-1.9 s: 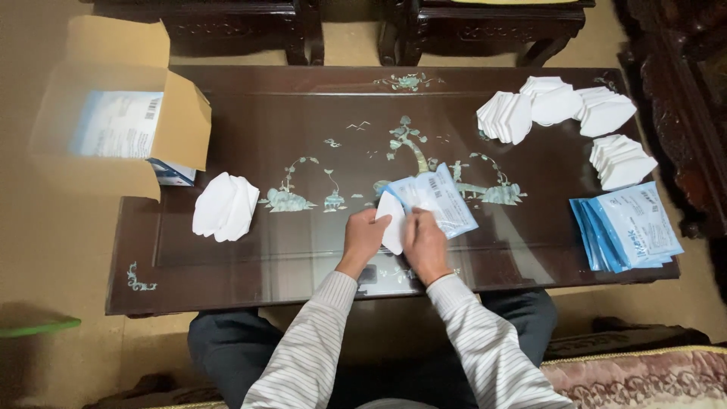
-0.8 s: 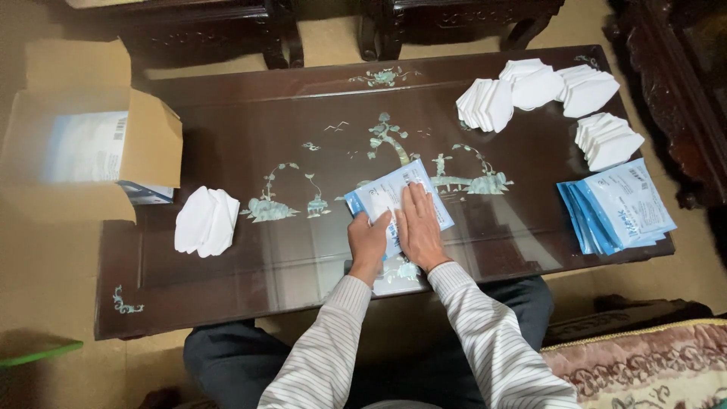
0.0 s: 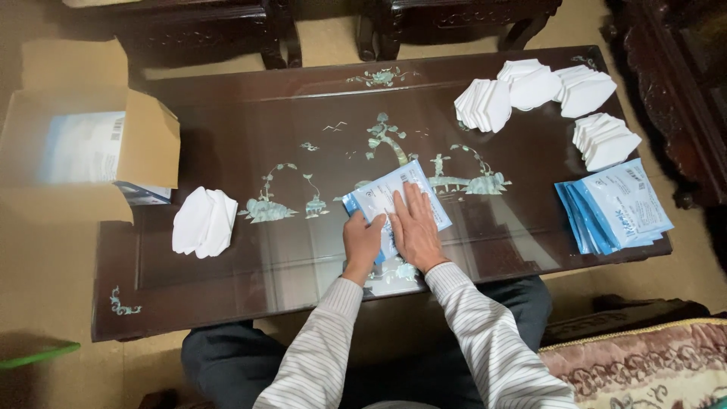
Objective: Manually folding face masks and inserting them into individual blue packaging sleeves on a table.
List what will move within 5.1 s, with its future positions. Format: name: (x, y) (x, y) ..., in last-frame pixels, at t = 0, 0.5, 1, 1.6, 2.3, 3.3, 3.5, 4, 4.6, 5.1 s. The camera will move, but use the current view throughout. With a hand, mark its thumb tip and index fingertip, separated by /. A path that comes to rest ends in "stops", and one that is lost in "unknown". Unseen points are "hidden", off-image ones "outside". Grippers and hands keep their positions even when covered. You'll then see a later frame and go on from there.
blue and white packaging sleeve: (396, 208) (416, 205) (490, 193) (490, 193) (490, 193) (490, 193) (490, 193) (490, 194) (449, 199) (392, 215)
white face mask: (199, 222) (199, 222) (199, 222) (195, 220) (354, 193) (355, 216) (353, 211) (354, 215) (385, 230) (361, 226)
left hand: (382, 218)/(377, 222) (340, 215)/(333, 209) (195, 225)/(180, 221) (183, 230)/(174, 226) (354, 207)/(352, 207) (324, 198)/(342, 196) (352, 204)/(346, 203) (353, 208)/(349, 206) (382, 220)/(381, 218) (355, 218)/(353, 217)
right hand: (391, 216)/(395, 192) (405, 211)/(412, 189) (479, 194)/(487, 186) (480, 197)/(509, 176) (362, 200)/(365, 208) (370, 208)/(374, 198) (373, 204)/(378, 196) (455, 202)/(474, 189) (429, 211)/(433, 209) (377, 224)/(384, 218)

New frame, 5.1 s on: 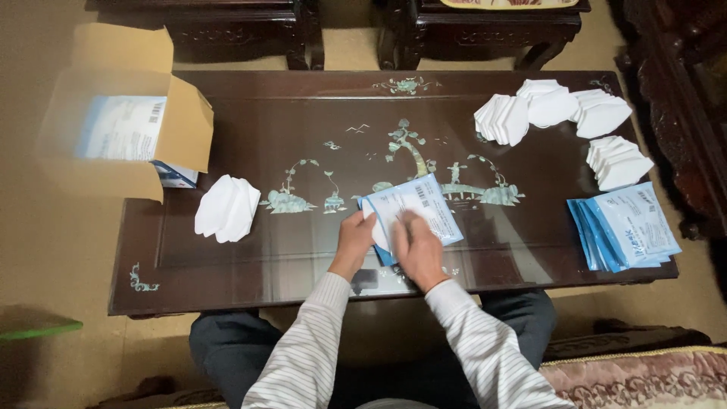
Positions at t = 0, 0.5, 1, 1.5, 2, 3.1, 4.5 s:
blue and white packaging sleeve: (411, 217) (410, 216) (410, 216) (410, 219) (449, 210) (509, 206) (509, 206)
left hand: (374, 217)/(371, 217) (408, 211)/(376, 211) (406, 214)/(395, 215) (407, 210)/(389, 216) (346, 216)/(341, 209) (215, 220)/(188, 211) (210, 212)/(206, 208)
right hand: (397, 224)/(403, 219) (411, 219)/(420, 193) (408, 222)/(413, 197) (402, 223)/(406, 198) (440, 212)/(449, 191) (499, 205)/(506, 192) (501, 205)/(521, 194)

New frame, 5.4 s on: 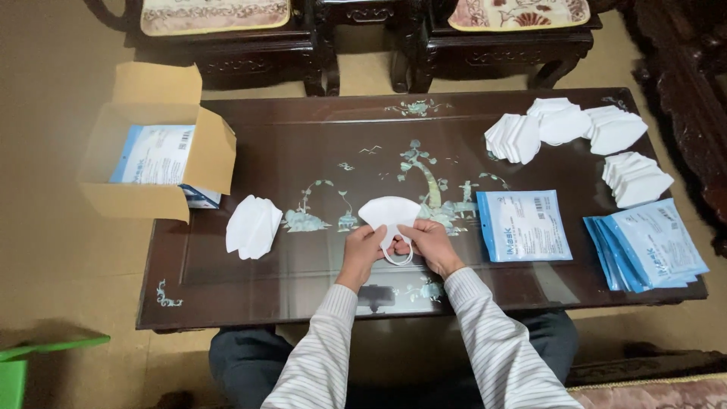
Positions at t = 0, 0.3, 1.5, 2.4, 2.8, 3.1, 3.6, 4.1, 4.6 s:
blue and white packaging sleeve: (524, 226) (524, 226) (523, 225) (419, 238) (414, 237) (415, 236) (414, 236) (413, 238) (477, 229)
white face mask: (389, 215) (388, 214) (390, 235) (383, 243) hidden hidden hidden hidden hidden
left hand: (388, 225)/(385, 229) (386, 231)/(385, 231) (392, 227)/(386, 226) (383, 234)/(380, 235) (411, 228)/(398, 231) (412, 234)/(403, 236) (408, 233)/(399, 233) (397, 233)/(392, 242) (361, 234)/(353, 229)
right hand: (394, 227)/(394, 229) (394, 228)/(394, 231) (485, 232)/(502, 221) (405, 242)/(412, 235) (417, 237)/(427, 212) (415, 239)/(422, 214) (411, 243)/(415, 217) (404, 244)/(410, 219) (466, 234)/(474, 212)

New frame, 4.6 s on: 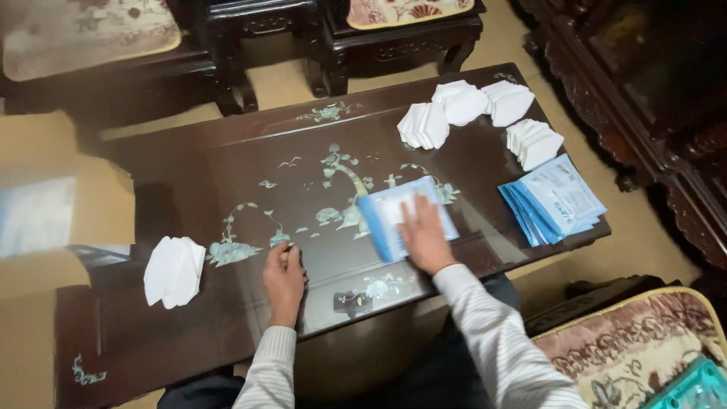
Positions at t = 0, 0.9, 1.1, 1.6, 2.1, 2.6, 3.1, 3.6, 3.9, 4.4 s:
blue and white packaging sleeve: (408, 218) (448, 208) stops
white face mask: (170, 270) (170, 270) (170, 270) (158, 276) (165, 275) (154, 273) (317, 245) (316, 225) (317, 229) (321, 240)
left hand: (294, 251)/(286, 247) (146, 284)/(136, 278) (151, 293)/(122, 293) (154, 290)/(116, 283) (148, 287)/(127, 287) (131, 293)/(126, 294) (290, 251)/(282, 248) (314, 235)/(313, 236) (314, 239)/(313, 238) (280, 238)/(303, 229)
right hand: (400, 226)/(402, 203) (441, 214)/(445, 197) (441, 214)/(446, 197) (442, 213)/(445, 196) (441, 213)/(445, 195) (439, 214)/(447, 202) (330, 242)/(326, 233) (325, 232)/(327, 234) (326, 232)/(327, 233) (332, 234)/(334, 228)

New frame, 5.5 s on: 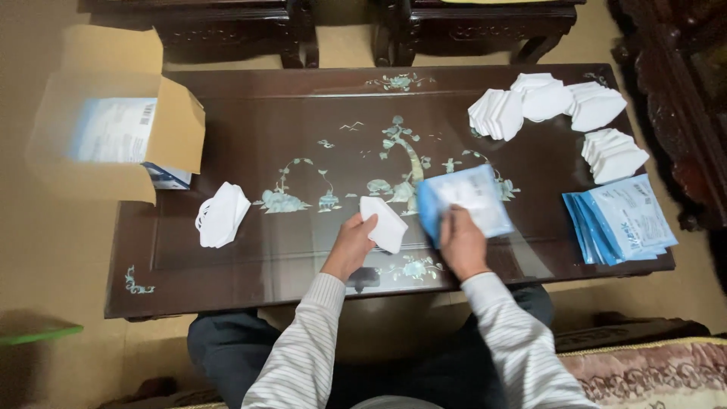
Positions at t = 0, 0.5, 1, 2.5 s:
blue and white packaging sleeve: (465, 206) (403, 214) stops
white face mask: (384, 224) (369, 221) hidden hidden
left hand: (383, 212)/(381, 213) (365, 213)/(362, 212) (404, 201)/(376, 209) (356, 212)/(345, 206)
right hand: (445, 215)/(449, 212) (382, 227)/(389, 220) (403, 217)/(413, 192) (390, 223)/(400, 196)

